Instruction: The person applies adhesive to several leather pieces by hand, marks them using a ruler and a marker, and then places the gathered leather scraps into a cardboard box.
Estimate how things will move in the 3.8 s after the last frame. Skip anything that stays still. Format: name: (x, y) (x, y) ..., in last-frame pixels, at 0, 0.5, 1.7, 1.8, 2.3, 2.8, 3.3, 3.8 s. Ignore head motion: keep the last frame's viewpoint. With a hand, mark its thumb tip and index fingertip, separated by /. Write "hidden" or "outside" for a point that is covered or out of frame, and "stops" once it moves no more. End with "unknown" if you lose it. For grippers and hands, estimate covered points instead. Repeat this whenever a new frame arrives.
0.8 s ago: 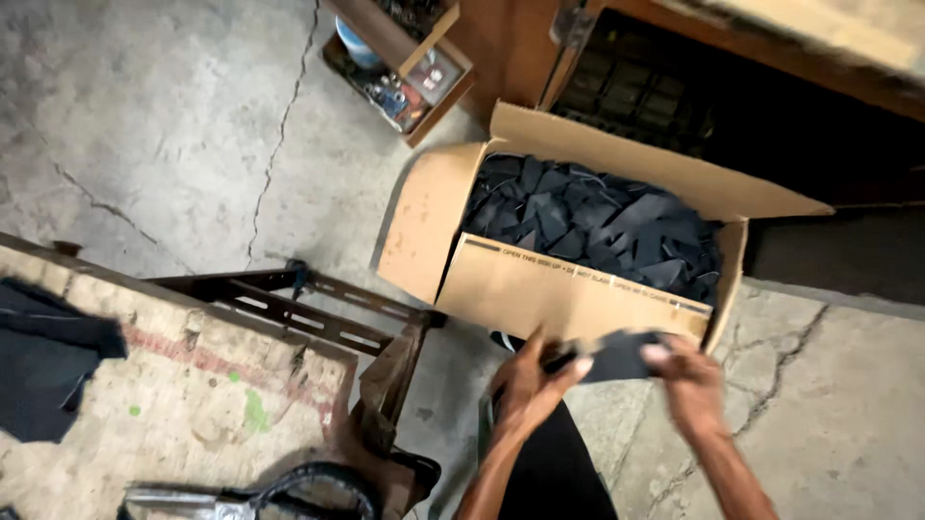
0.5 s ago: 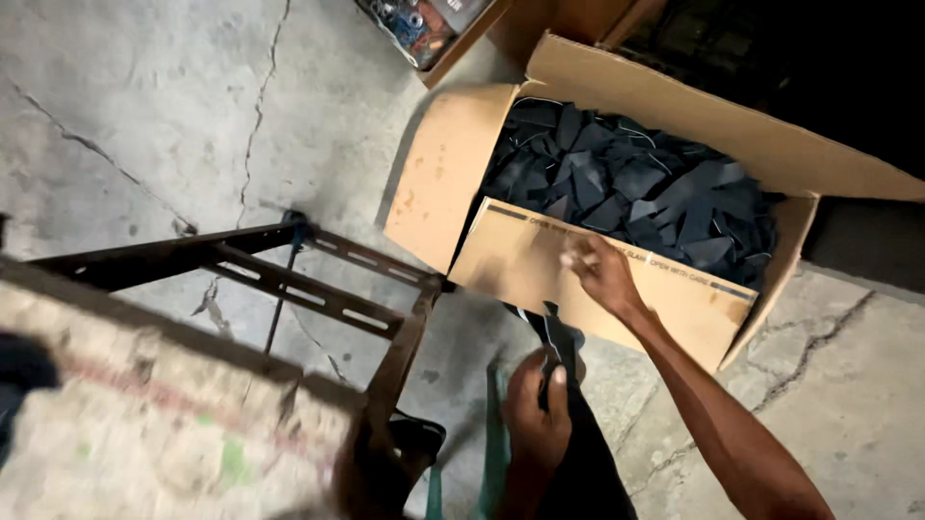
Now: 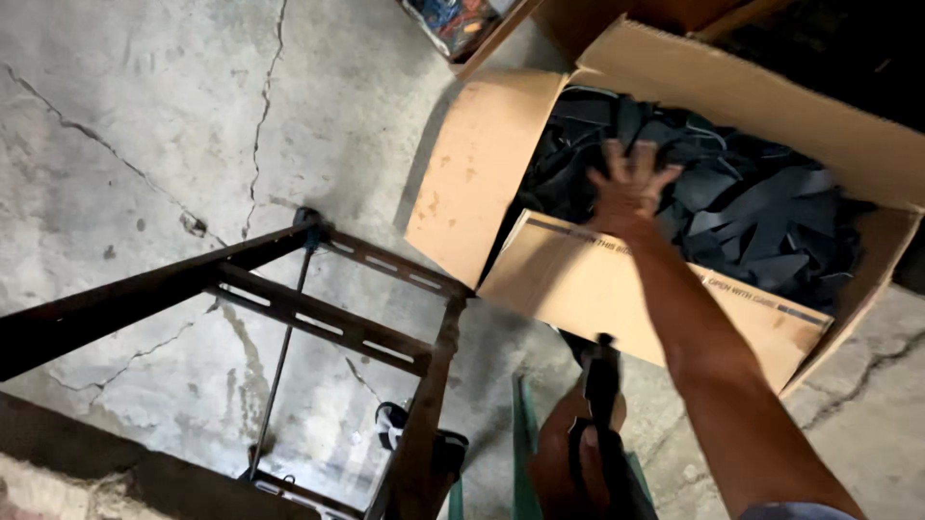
black leather piece with notched end: (600, 390) (594, 388) (597, 383) (597, 376) (594, 375) (595, 374) (625, 430) outside
dark leather strip: (770, 196) (770, 196) (770, 196) (770, 196) (770, 196) (753, 223) (802, 281) outside
left hand: (583, 431)/(575, 403) (579, 430)/(572, 401) (584, 424)/(582, 395) (585, 421)/(581, 392) (580, 418)/(574, 390) (586, 403)/(583, 395) (669, 510)/(657, 504) outside
right hand: (578, 235)/(591, 172) (700, 258)/(706, 227) (689, 246)/(671, 222) (674, 221)/(653, 196) (677, 214)/(678, 209) (755, 229)/(781, 220) (720, 264)/(725, 245) outside

